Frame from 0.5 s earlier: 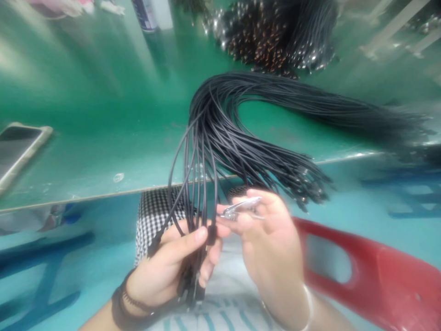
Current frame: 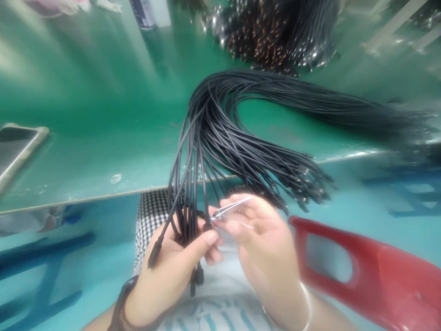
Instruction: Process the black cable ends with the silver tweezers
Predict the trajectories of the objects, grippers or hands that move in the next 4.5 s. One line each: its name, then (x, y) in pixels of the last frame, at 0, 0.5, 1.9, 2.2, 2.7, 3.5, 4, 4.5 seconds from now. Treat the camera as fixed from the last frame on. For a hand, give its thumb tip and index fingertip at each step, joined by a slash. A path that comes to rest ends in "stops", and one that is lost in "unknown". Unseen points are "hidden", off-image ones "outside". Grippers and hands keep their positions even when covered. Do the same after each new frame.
silver tweezers: (229, 209) (231, 210) (211, 230) (212, 206) (215, 206) (243, 236) (246, 230) (250, 243)
bunch of black cables: (188, 202) (188, 201) (197, 206) (198, 219) (197, 219) (188, 213) (189, 208) (186, 209)
left hand: (215, 228)/(209, 233) (216, 228)/(205, 230) (220, 238)/(223, 233) (236, 273)/(236, 262) (232, 279)/(221, 266) (223, 249)/(216, 258) (229, 251)/(217, 254) (233, 262)/(225, 256)
right hand: (224, 220)/(232, 203) (224, 217)/(239, 208) (202, 239)/(211, 223) (200, 217)/(211, 201) (198, 221)/(217, 197) (236, 248)/(249, 231) (238, 233)/(248, 223) (244, 262)/(256, 236)

